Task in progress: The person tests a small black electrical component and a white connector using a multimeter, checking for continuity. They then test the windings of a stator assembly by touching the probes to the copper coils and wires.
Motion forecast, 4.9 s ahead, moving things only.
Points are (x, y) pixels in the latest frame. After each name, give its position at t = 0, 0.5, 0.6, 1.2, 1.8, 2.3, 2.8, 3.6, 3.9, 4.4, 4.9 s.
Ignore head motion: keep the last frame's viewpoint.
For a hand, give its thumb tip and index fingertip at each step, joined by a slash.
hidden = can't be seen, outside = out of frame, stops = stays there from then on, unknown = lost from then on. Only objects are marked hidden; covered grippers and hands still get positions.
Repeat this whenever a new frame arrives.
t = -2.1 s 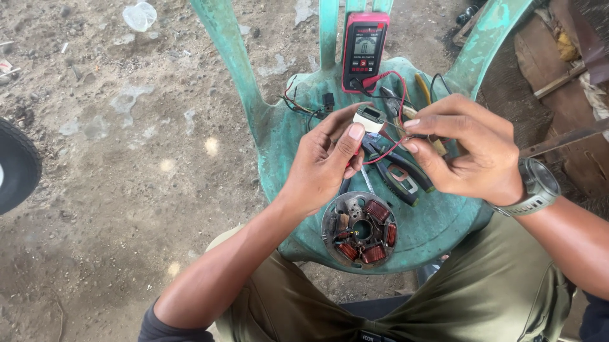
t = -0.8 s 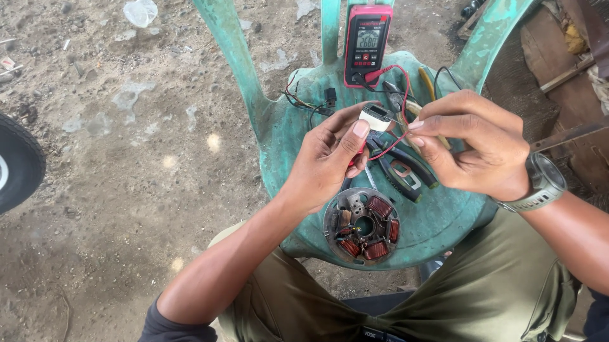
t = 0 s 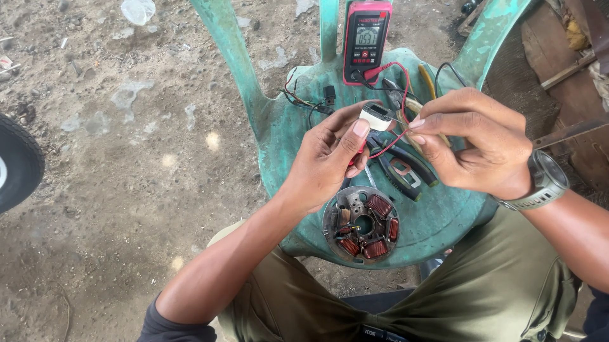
small black coil wrapped in white tape: (377, 116) (377, 116) (377, 117) (382, 119) (382, 120) (374, 121) (366, 123) (376, 119) stops

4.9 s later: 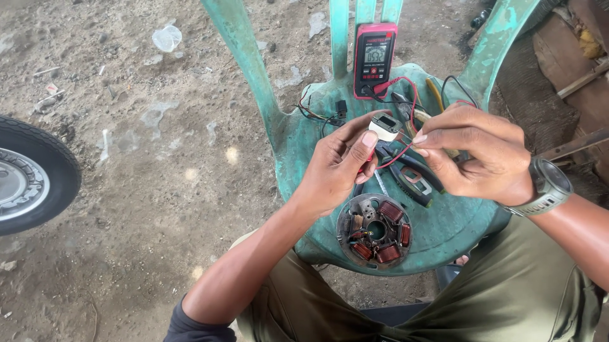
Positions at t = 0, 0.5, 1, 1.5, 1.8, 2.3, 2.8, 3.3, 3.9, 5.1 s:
small black coil wrapped in white tape: (384, 125) (385, 124) (378, 118) (362, 107) (376, 95) (370, 115) (365, 123) (351, 136) (351, 136) hidden
red multimeter probe: (368, 159) (367, 158) (362, 151) (336, 158) (320, 153) (320, 152) (323, 158) (313, 153) (330, 155) (309, 186)
black multimeter probe: (410, 139) (409, 139) (414, 125) hidden hidden hidden hidden hidden hidden hidden
left hand: (374, 136)/(389, 115) (372, 135)/(388, 111) (365, 131)/(378, 104) (344, 117)/(359, 95) (318, 104)/(337, 96) (313, 104)/(327, 96) (323, 121)/(338, 113) (314, 118)/(317, 143) (333, 154)/(343, 147) (321, 181)/(329, 177)
right hand: (421, 149)/(420, 143) (421, 148)/(419, 142) (419, 140)/(421, 118) (361, 113)/(359, 95) (380, 107)/(380, 85) (373, 125)/(383, 110) (375, 125)/(380, 109) (409, 195)/(369, 191) (380, 219)/(372, 209) (368, 227)/(346, 228)

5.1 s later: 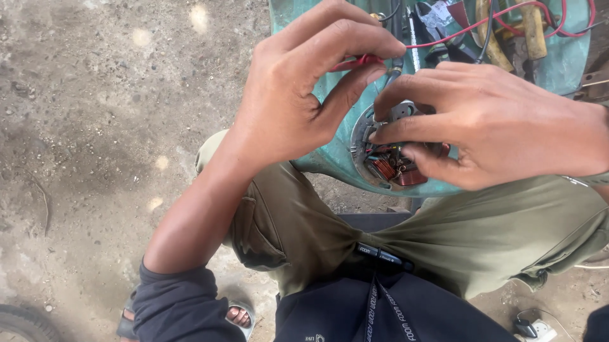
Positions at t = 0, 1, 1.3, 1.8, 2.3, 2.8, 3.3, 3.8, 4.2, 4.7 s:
red multimeter probe: (357, 63) (382, 136) (383, 132) (384, 135) (385, 137) (386, 136) (388, 136) stops
black multimeter probe: hidden (426, 131) (420, 125) (423, 134) (437, 133) (436, 129) stops
left hand: (380, 56)/(398, 50) (382, 126)/(385, 128) (376, 122)/(382, 121) (367, 110)/(381, 127) (369, 112)/(383, 129) (369, 112)/(383, 128) (369, 112)/(382, 129) (371, 113)/(384, 128) (369, 113)/(384, 129) (371, 114)/(390, 125)
right hand: (409, 143)/(376, 141) (448, 131)/(425, 117) (443, 131)/(430, 115) (450, 131)/(429, 129) (445, 136)/(428, 136) (442, 133)/(428, 137) (443, 137)/(427, 134) (444, 136)/(429, 136) (446, 136)/(427, 135) (450, 137)/(432, 134)

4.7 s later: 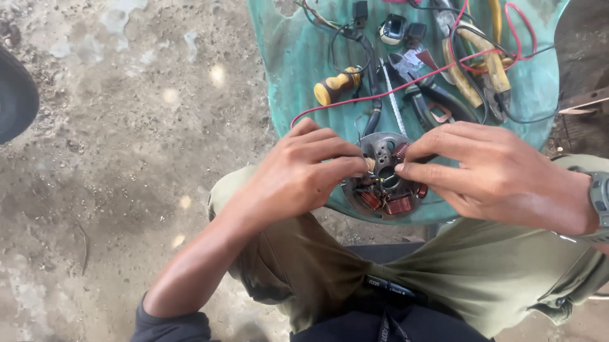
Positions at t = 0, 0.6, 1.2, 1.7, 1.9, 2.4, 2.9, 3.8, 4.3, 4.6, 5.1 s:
left hand: (347, 158)/(365, 167) (345, 160)/(362, 171) (344, 159)/(361, 172) (345, 160)/(362, 171) (342, 157)/(361, 171) (342, 155)/(362, 171) (336, 154)/(363, 170) (333, 156)/(361, 169) (336, 155)/(362, 169) stops
right hand: (421, 174)/(404, 172) (421, 176)/(403, 174) (422, 176)/(402, 175) (421, 174)/(403, 175) (419, 172)/(402, 173) (416, 171)/(400, 173) (419, 158)/(398, 173) (420, 164)/(402, 174) stops

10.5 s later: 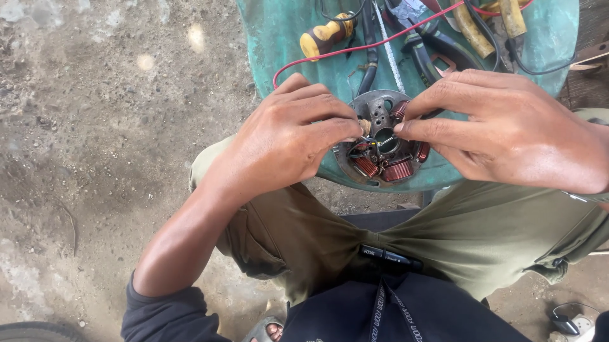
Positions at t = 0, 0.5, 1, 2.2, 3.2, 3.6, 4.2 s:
red multimeter probe: (362, 139) (362, 138) (361, 139) hidden (271, 130) (277, 130) (278, 129)
black multimeter probe: (413, 123) (414, 122) (413, 123) (404, 116) (383, 110) (383, 109) (394, 95)
left hand: (332, 116)/(357, 134) (336, 116)/(357, 134) (336, 117)/(357, 132) (331, 149)/(355, 153) (318, 152)/(329, 140) (321, 155)/(333, 140) (323, 152)/(340, 138)
right hand: (427, 129)/(404, 132) (427, 130)/(406, 132) (426, 127)/(407, 134) (425, 122)/(409, 112) (400, 90)/(385, 107) (403, 81)/(387, 104) (420, 65)/(400, 84)

